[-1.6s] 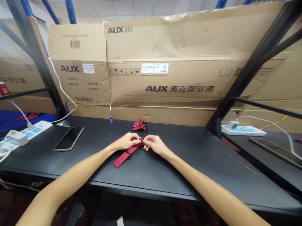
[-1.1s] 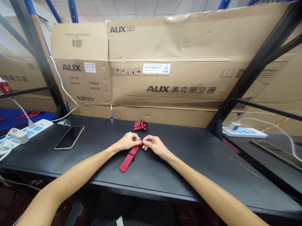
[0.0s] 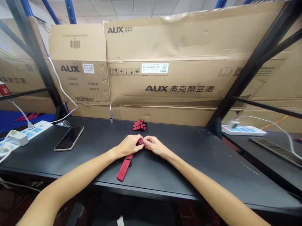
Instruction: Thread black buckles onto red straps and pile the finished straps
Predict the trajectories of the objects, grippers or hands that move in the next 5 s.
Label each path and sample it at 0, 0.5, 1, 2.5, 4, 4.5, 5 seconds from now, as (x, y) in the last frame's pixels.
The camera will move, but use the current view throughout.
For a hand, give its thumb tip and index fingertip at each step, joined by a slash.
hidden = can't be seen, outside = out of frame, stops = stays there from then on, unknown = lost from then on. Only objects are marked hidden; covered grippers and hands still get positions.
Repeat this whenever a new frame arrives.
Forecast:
red strap: (128, 160) (126, 157) (139, 142) (140, 142) (143, 141) (144, 142) (145, 143)
left hand: (144, 145)/(144, 141) (143, 146)/(141, 141) (139, 146)/(139, 142) (141, 140)/(137, 145) (144, 145)/(143, 138) (143, 145)/(143, 138) (141, 140)/(142, 141)
right hand: (143, 140)/(144, 144) (148, 137)/(149, 141) (150, 138)/(150, 136) (142, 145)/(142, 140) stops

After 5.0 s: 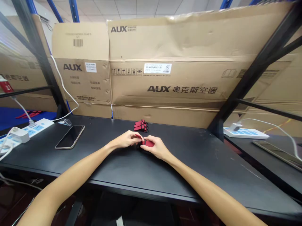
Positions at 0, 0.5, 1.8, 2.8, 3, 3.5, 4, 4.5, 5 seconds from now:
red strap: (147, 143) (146, 140) (146, 143) (140, 140) (140, 141) (145, 145) (141, 134) (137, 129) (137, 129)
black slider buckle: (143, 143) (144, 139) (143, 142) hidden hidden (145, 147) (142, 134) hidden hidden
left hand: (142, 140)/(144, 141) (140, 134)/(138, 140) (143, 142)/(140, 145) (145, 147)/(145, 138) (145, 146)/(146, 140) (144, 146)/(142, 148) (140, 133)/(140, 138) (139, 145)/(139, 135) (138, 149)/(139, 134)
right hand: (143, 145)/(141, 140) (144, 143)/(143, 137) (142, 147)/(144, 141) (144, 140)/(146, 144) (145, 139)/(146, 144) (148, 136)/(148, 137) (151, 132)/(151, 132) (147, 143)/(152, 133) (147, 146)/(150, 134)

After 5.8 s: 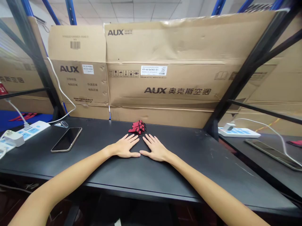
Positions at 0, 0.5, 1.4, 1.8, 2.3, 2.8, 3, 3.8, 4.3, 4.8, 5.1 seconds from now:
red strap: (134, 131) (134, 131) (134, 131) (137, 131) (140, 135) (140, 141) (142, 140) (144, 139) (144, 136) (133, 133) (138, 138)
black slider buckle: hidden hidden hidden hidden hidden hidden hidden (141, 139) (138, 135) (133, 133) (140, 138)

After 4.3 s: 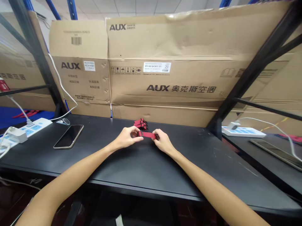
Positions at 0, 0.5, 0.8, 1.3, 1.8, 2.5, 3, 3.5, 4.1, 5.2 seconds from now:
red strap: (147, 134) (136, 132) (141, 136) (139, 133) (126, 133) (125, 128) (116, 134) stops
red strap: (139, 126) (139, 126) (139, 126) (139, 126) (139, 126) (139, 126) (142, 134) (143, 138) (147, 134) (143, 136)
black slider buckle: (140, 134) (135, 132) (143, 136) (149, 133) hidden hidden hidden hidden hidden hidden
left hand: (143, 138)/(140, 134) (137, 134)/(135, 136) (141, 139)/(138, 142) (133, 134)/(130, 137) (125, 138)/(124, 133) (126, 134)/(125, 129) (139, 143)/(141, 133) (143, 141)/(143, 137) (140, 137)/(138, 134) (142, 138)/(138, 140)
right hand: (155, 138)/(154, 137) (150, 135)/(150, 135) (146, 142)/(144, 132) (149, 137)/(148, 132) (151, 139)/(151, 136) (146, 139)/(146, 131) (146, 138)/(148, 137) (145, 140)/(143, 139) (157, 136)/(155, 134) (145, 140)/(142, 132)

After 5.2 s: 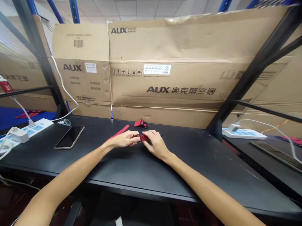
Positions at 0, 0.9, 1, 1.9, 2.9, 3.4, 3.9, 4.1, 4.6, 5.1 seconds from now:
red strap: (143, 137) (137, 136) (137, 136) (130, 130) (112, 134) stops
red strap: (140, 125) (140, 125) (140, 125) (140, 125) (140, 125) (141, 126) (139, 138) (140, 140) (145, 139) (145, 139)
red strap: (140, 122) (140, 122) (140, 122) (140, 122) (140, 122) (142, 123) (140, 134) (140, 134) (139, 131) (139, 131)
left hand: (142, 139)/(138, 141) (128, 134)/(123, 137) (128, 133)/(124, 136) (125, 135)/(124, 133) (134, 136)/(133, 128) (142, 132)/(141, 125) (141, 143)/(138, 139) (142, 145)/(137, 138) (144, 142)/(145, 138) (147, 141)/(145, 137)
right hand: (145, 141)/(142, 133) (152, 136)/(149, 130) (151, 137)/(147, 131) (151, 139)/(151, 137) (152, 136)/(152, 136) (147, 139)/(147, 139) (145, 141)/(144, 139) (145, 142)/(145, 140) (146, 141)/(145, 137) (145, 139)/(147, 138)

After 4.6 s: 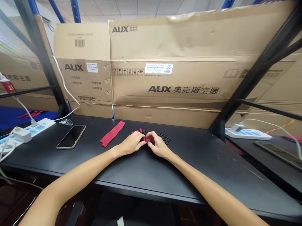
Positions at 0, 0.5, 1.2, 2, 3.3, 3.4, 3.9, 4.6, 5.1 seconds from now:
red strap: (147, 139) (147, 139) (148, 138) (146, 134) (146, 141) (142, 137) (140, 140) (116, 130) (113, 136)
red strap: (140, 131) (140, 131) (140, 131) (140, 131) (140, 131) (140, 131) (140, 131) (140, 131) (142, 141)
left hand: (146, 142)/(147, 138) (149, 141)/(147, 137) (147, 143)/(147, 136) (142, 135)/(139, 129) (144, 142)/(138, 147) (138, 138)/(132, 143) (140, 140)/(136, 145) (133, 136)/(133, 131) (141, 145)/(141, 139)
right hand: (148, 141)/(147, 138) (147, 139)/(149, 138) (151, 141)/(151, 138) (154, 137)/(154, 137) (144, 144)/(145, 139) (148, 140)/(149, 135) (146, 143)/(144, 137) (158, 137)/(156, 133) (147, 143)/(144, 139)

